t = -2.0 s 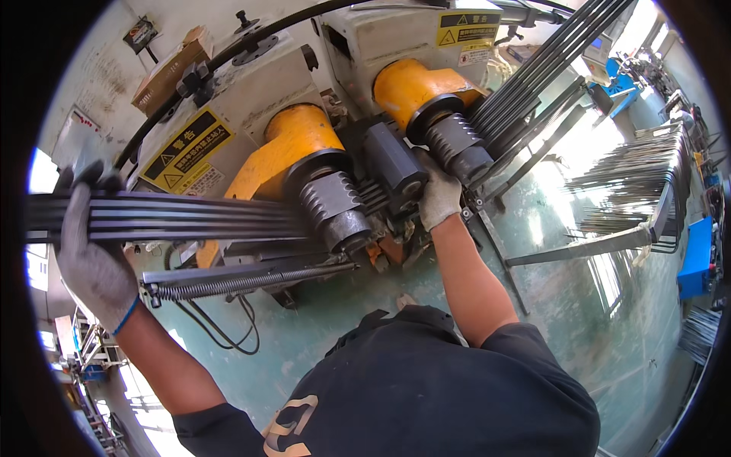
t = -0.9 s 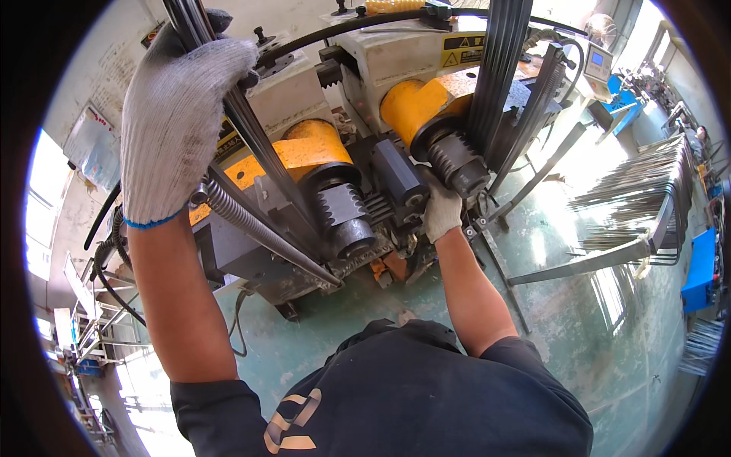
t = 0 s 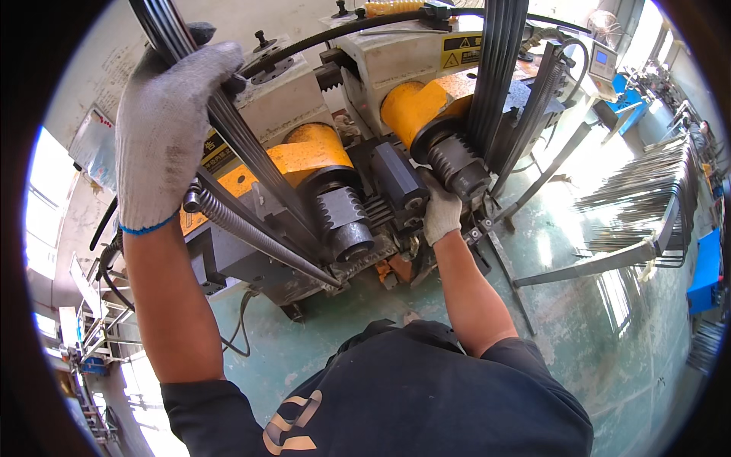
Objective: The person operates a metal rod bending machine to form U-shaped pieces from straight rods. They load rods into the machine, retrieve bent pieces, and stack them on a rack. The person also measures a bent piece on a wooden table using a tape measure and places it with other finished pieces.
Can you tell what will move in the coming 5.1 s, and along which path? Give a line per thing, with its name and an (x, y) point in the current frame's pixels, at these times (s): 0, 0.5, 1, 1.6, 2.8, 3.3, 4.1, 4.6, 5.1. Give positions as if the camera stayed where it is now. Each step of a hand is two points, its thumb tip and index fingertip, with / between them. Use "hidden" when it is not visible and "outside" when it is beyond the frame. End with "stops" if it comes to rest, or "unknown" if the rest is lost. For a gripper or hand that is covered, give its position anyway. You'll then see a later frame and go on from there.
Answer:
bundle of dark metal rods: (382, 210) (386, 218) (384, 214) (380, 217) outside hidden hidden hidden hidden
left hand: (215, 68)/(221, 49) (187, 75)/(188, 62) (160, 103)/(168, 101) (172, 126)/(166, 99) unknown
right hand: (425, 184)/(421, 167) (424, 187)/(423, 180) (426, 194)/(424, 179) (422, 194)/(418, 180) outside unknown

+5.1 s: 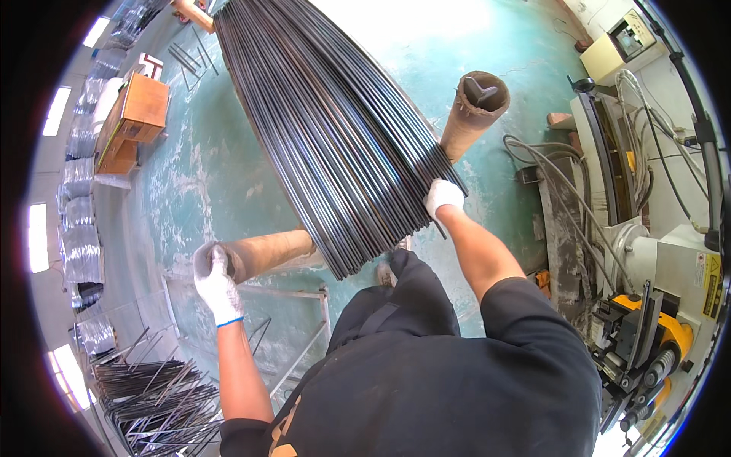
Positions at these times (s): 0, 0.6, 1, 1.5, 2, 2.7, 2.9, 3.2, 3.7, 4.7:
bundle of dark metal rods: hidden hidden (347, 140) (433, 216) (492, 288) (629, 317) (641, 338) (633, 348) (628, 355) (630, 357)
left hand: (216, 250)/(215, 244) (241, 301)/(230, 293) (360, 317)/(360, 310) (413, 233)/(417, 233) (475, 228)/(477, 231) (669, 186)/(673, 183) (681, 147)/(683, 151) (672, 177)/(669, 187) (656, 161)/(655, 173) (655, 188)/(655, 198)
right hand: (430, 195)/(435, 192) (412, 204)/(428, 198) (422, 236)/(429, 241) (500, 355)/(511, 355) (533, 382)/(538, 381) (593, 390)/(596, 387) (603, 402)/(605, 399) (606, 394)/(616, 396) (622, 396)/(622, 394) (623, 386)/(624, 380)

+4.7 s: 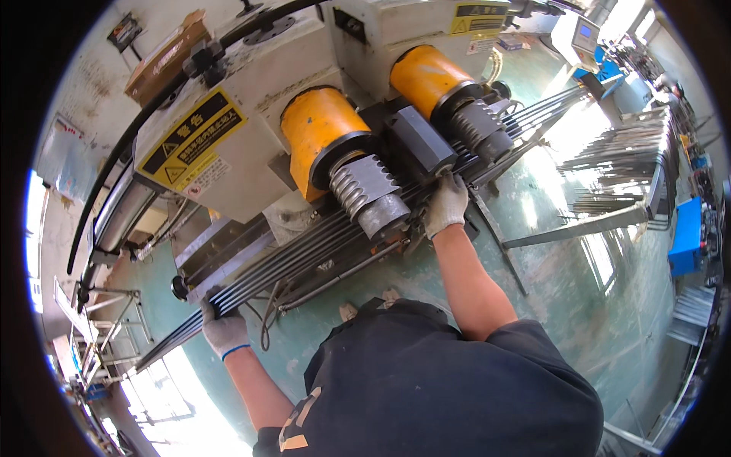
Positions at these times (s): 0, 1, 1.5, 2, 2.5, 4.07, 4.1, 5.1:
bundle of dark metal rods: (394, 203) (345, 225) (320, 239) (409, 196) (490, 192) (394, 182) (396, 181) (385, 178)
left hand: (201, 301)/(208, 291) (202, 306)/(207, 294) (144, 363)/(144, 352) (140, 365)/(145, 352) (246, 333)/(247, 328) (140, 325)/(145, 298) (126, 322)/(133, 297) outside
right hand: (443, 168)/(434, 170) (434, 243)/(430, 241) (425, 291)/(424, 293) (416, 293)/(418, 297) (441, 246)/(445, 246) (453, 152)/(443, 149) (452, 151)/(443, 147) (439, 146)/(438, 139)

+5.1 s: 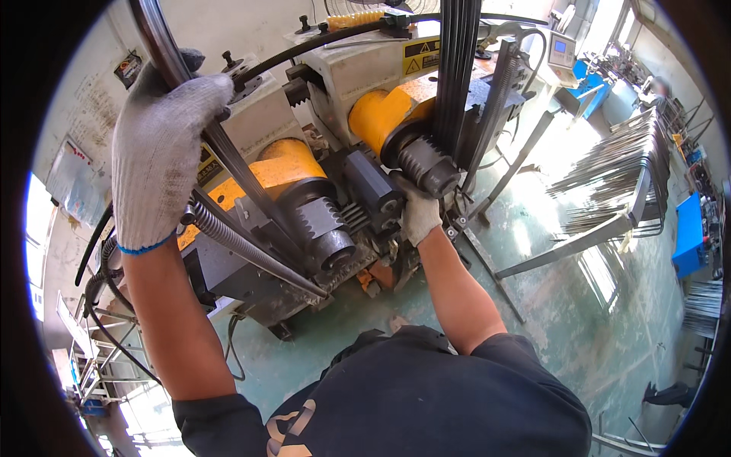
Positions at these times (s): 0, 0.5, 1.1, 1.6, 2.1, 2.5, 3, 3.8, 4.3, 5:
bundle of dark metal rods: (358, 216) (355, 215) (355, 216) (356, 217) (364, 225) (362, 227) (358, 232) (404, 261) (399, 454) hidden
left hand: (216, 77)/(200, 71) (221, 75)/(203, 67) (168, 58)/(182, 39) (184, 79)/(177, 66) (197, 119)/(190, 91) (192, 120)/(180, 99) (168, 145)/(165, 135) outside unknown
right hand: (396, 182)/(396, 175) (398, 176)/(398, 169) (394, 174)/(393, 170) (396, 176)/(395, 171) (393, 189)/(393, 184) (395, 192)/(388, 180) (399, 201)/(391, 184) (417, 245)/(415, 223) (298, 366)/(285, 375) unknown

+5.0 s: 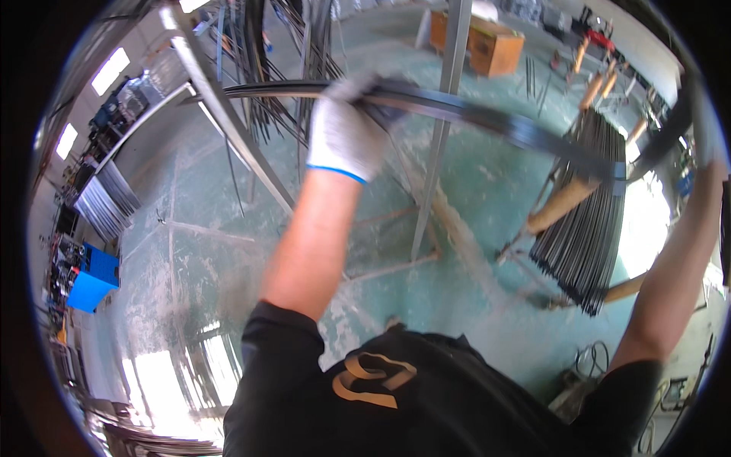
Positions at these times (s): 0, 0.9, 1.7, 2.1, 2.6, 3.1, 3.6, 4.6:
single U-shaped metal rod: hidden (397, 186) (397, 186) (397, 186) (397, 186) (397, 186) (343, 173) (277, 134)
left hand: (364, 74)/(382, 79) (259, 180)/(245, 173) (231, 319)/(232, 316) (222, 319)/(222, 318) (240, 319)/(242, 320) (245, 316)/(245, 317) (245, 311)/(246, 310) (228, 227)/(231, 230)
right hand: (661, 94)/(667, 93) (342, 215)/(339, 199) (288, 271)/(292, 268) (279, 262)/(284, 262) (282, 268)/(286, 270) (293, 239)/(295, 246) (300, 219)/(300, 219) (193, 276)/(198, 277)

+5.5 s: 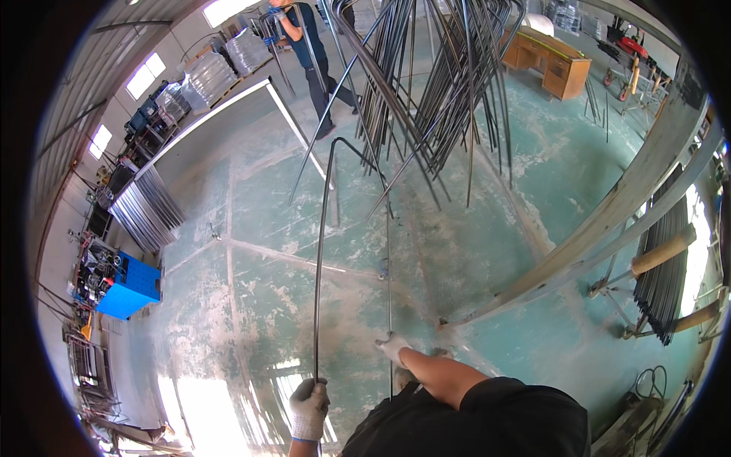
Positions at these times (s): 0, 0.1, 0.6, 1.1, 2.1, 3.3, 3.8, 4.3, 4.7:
single U-shaped metal rod: (363, 158) (361, 153) (351, 210) (189, 147) outside hidden hidden hidden hidden
left hand: (322, 382)/(325, 382) (317, 388)/(320, 388) (314, 393)/(316, 390) (250, 403)/(253, 401) (464, 190)/(451, 187) (669, 309)/(669, 308) (696, 232)/(697, 227) stops
right hand: (375, 338)/(384, 336) (378, 340)/(380, 344) (389, 378)/(388, 377) (350, 347)/(348, 347) (623, 184)/(627, 167) (650, 379)/(648, 380) (669, 335)/(671, 342) (669, 319)/(672, 327) (666, 322)/(668, 328)

